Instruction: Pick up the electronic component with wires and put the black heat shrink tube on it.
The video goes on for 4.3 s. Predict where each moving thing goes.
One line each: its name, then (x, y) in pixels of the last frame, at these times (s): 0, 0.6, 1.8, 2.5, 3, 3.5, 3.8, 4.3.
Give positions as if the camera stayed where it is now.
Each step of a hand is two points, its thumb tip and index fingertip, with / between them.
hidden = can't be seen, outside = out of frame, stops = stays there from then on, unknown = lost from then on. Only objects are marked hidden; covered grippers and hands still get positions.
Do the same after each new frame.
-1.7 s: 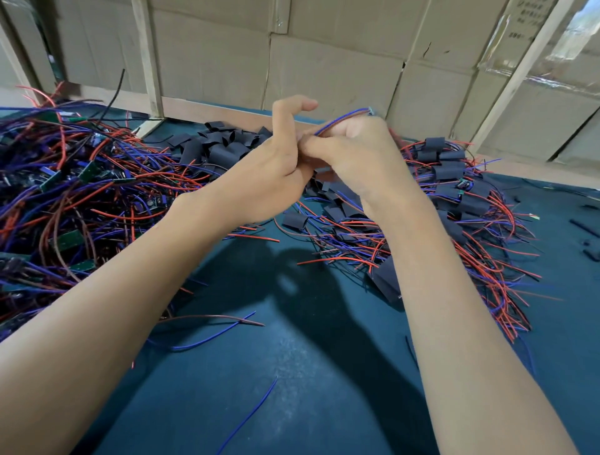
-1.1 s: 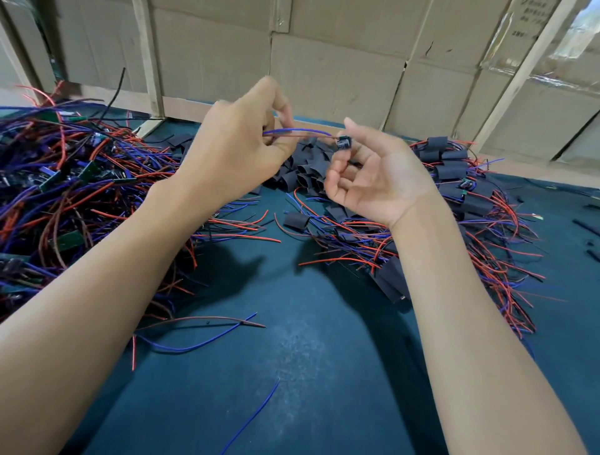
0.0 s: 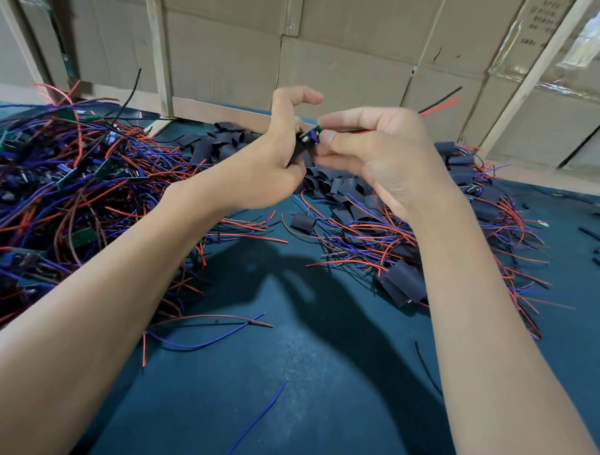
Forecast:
small circuit board with wires: (314, 135) (308, 147) (398, 255) stops
black heat shrink tube: (299, 147) (303, 158) (398, 247) stops
bunch of black heat shrink tubes: (230, 145) (230, 145) (230, 145) (290, 157) (294, 223) (268, 222) stops
black heat shrink tube: hidden hidden hidden hidden hidden (300, 207) (316, 188) (317, 194)
left hand: (294, 166)/(314, 109) (309, 179)/(328, 108) (309, 148)/(275, 105) (317, 184)/(309, 179) (320, 170)/(331, 159) (200, 190)/(195, 193) (218, 218)/(212, 207) (239, 200)/(237, 198)
right hand: (324, 144)/(321, 130) (316, 155)/(319, 144) (401, 223)/(408, 218) (387, 192)/(394, 197) (334, 194)/(338, 184) (285, 216)/(292, 211) (304, 197)/(302, 190) (312, 201)/(299, 197)

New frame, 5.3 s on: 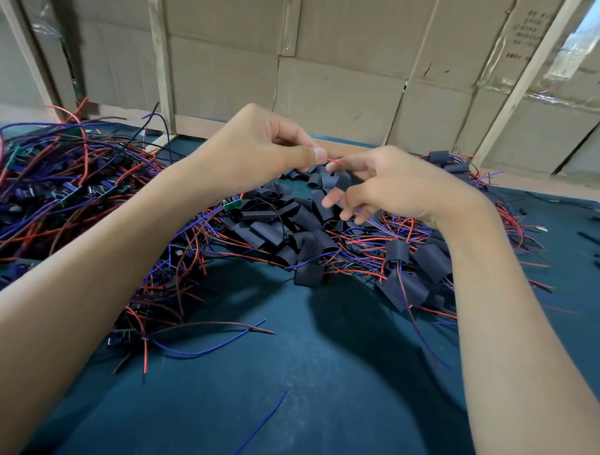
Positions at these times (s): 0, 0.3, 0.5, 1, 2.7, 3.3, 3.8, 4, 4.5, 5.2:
small circuit board with wires: (232, 202) (232, 203) (236, 202) (274, 197) (216, 128) (225, 116) (233, 104) (279, 103) (313, 144) (334, 140)
black heat shrink tube: (351, 177) (350, 171) (349, 163) (364, 144) (289, 214) (282, 218) (285, 189) (311, 176) (341, 160) (341, 152)
left hand: (325, 147)/(317, 161) (325, 151)/(322, 161) (321, 157)/(321, 162) (312, 218)/(314, 185) (227, 92)/(239, 106) unknown
right hand: (347, 200)/(327, 169) (340, 188)/(315, 160) (337, 180)/(317, 151) (341, 147)/(333, 162) (284, 244)/(268, 225) (265, 238)/(267, 243) (272, 198)/(267, 223) (293, 170)/(291, 194) (320, 162)/(323, 185) (303, 160)/(316, 159)

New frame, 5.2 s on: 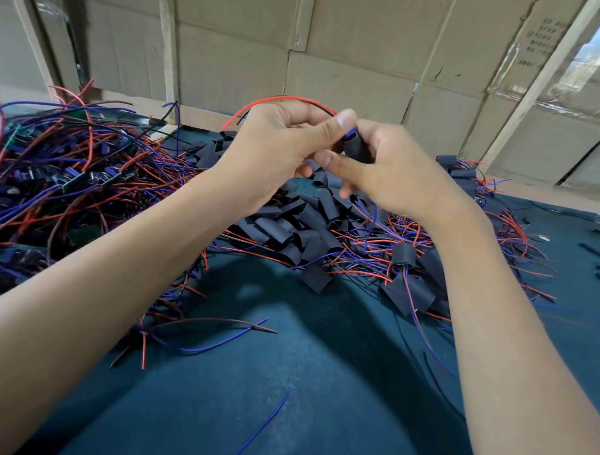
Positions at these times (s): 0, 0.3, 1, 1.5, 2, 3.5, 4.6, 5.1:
black heat shrink tube: (356, 147) (360, 145) (455, 245) hidden hidden hidden hidden hidden
small circuit board with wires: hidden hidden hidden hidden hidden hidden (283, 308) (298, 269)
black heat shrink tube: hidden hidden (288, 221) (317, 137) (301, 139) (343, 135) (355, 170) (387, 139)
left hand: (343, 121)/(339, 137) (346, 135)/(339, 140) (288, 237)/(286, 223) (310, 183)/(320, 108) (286, 198)/(308, 109) (268, 205)/(279, 191) (348, 285)/(310, 277) (363, 197)/(366, 215)
right hand: (316, 154)/(328, 154) (319, 153)/(344, 164) (390, 233)/(393, 186) (300, 165)/(303, 183) (287, 172)/(280, 168) (320, 130)/(339, 130) (325, 175)/(341, 162) (364, 132)/(380, 130)

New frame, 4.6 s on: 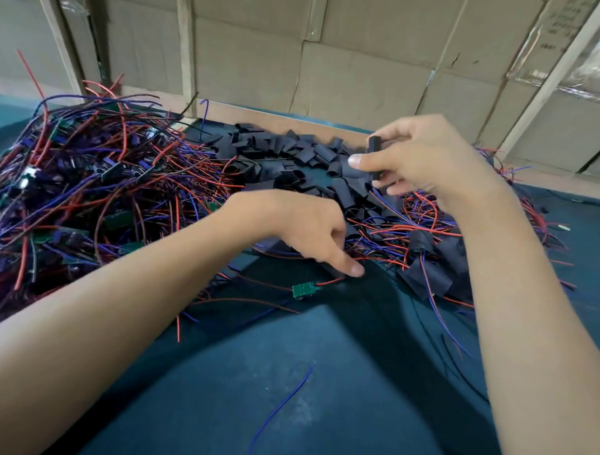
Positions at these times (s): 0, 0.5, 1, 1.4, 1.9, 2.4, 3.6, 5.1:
small circuit board with wires: (304, 290) (318, 252) (312, 219) (297, 222) (293, 214) (300, 217) (310, 212) (310, 98)
black heat shrink tube: (374, 156) (406, 124) (390, 115) (391, 120) (388, 134) (388, 130) (426, 97) (376, 138)
left hand: (367, 268)/(329, 261) (382, 182)/(385, 200) (365, 142)/(379, 180) (378, 149)/(382, 179) (378, 162)/(380, 190) (382, 164)/(377, 202) (352, 201)/(353, 203) (300, 100)/(307, 95)
right hand: (344, 161)/(360, 148) (383, 117)/(399, 115) (391, 86)/(384, 111) (383, 113)/(377, 122) (378, 128)/(375, 116) (377, 120)/(374, 111) (417, 94)/(425, 70) (379, 156)/(384, 135)

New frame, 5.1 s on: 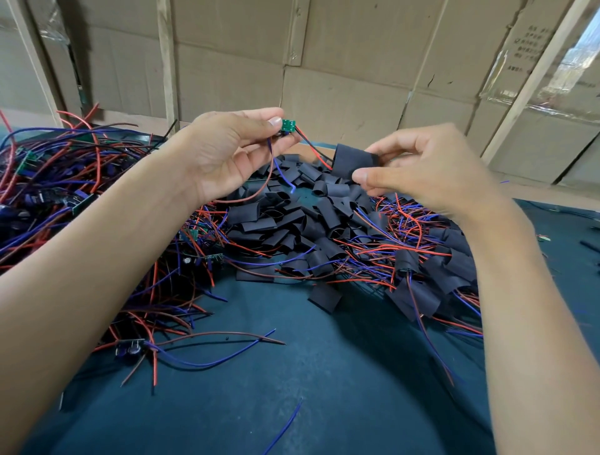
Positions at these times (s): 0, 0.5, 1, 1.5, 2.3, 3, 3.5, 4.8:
small circuit board with wires: (288, 126) (296, 124) (318, 139) (332, 150) (336, 161) (350, 148) (448, 237) (450, 235)
black heat shrink tube: (354, 163) (339, 177) (342, 157) (355, 164) (350, 169) (364, 148) (448, 237) (450, 235)
left hand: (278, 128)/(285, 123) (287, 130)/(294, 123) (306, 142)/(310, 126) (320, 154)/(325, 142) (327, 162)/(323, 153) (339, 143)/(346, 150) (284, 237)/(279, 212) (306, 159)/(302, 176)
right hand: (358, 181)/(363, 161) (338, 185)/(332, 167) (340, 159)/(335, 167) (337, 182)/(353, 177) (328, 183)/(354, 180) (338, 161)/(359, 161) (435, 233)/(434, 197) (221, 277)/(219, 276)

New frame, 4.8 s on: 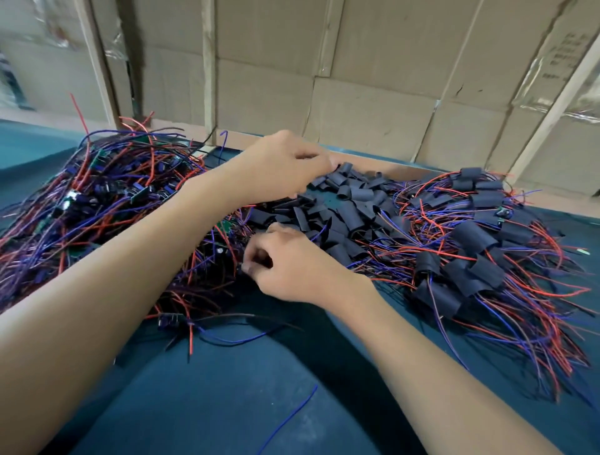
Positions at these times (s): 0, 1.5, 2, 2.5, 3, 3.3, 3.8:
small circuit board with wires: (228, 226) (439, 295) (454, 306) (396, 321) (394, 309) (398, 289) (357, 272)
black heat shrink tube: (262, 258) (282, 265) (292, 274) (308, 288) (345, 272) (336, 266) (340, 270)
left hand: (332, 161)/(327, 177) (313, 268)/(290, 274) (321, 276)/(304, 276) (325, 286)/(295, 282) (360, 271)/(337, 266) (346, 268)/(332, 257) (344, 277)/(336, 263)
right hand: (249, 268)/(247, 267) (423, 281)/(452, 318) (442, 277)/(473, 316) (358, 282)/(331, 304) (365, 318)/(373, 279) (369, 281)/(369, 277) (379, 274)/(367, 269)

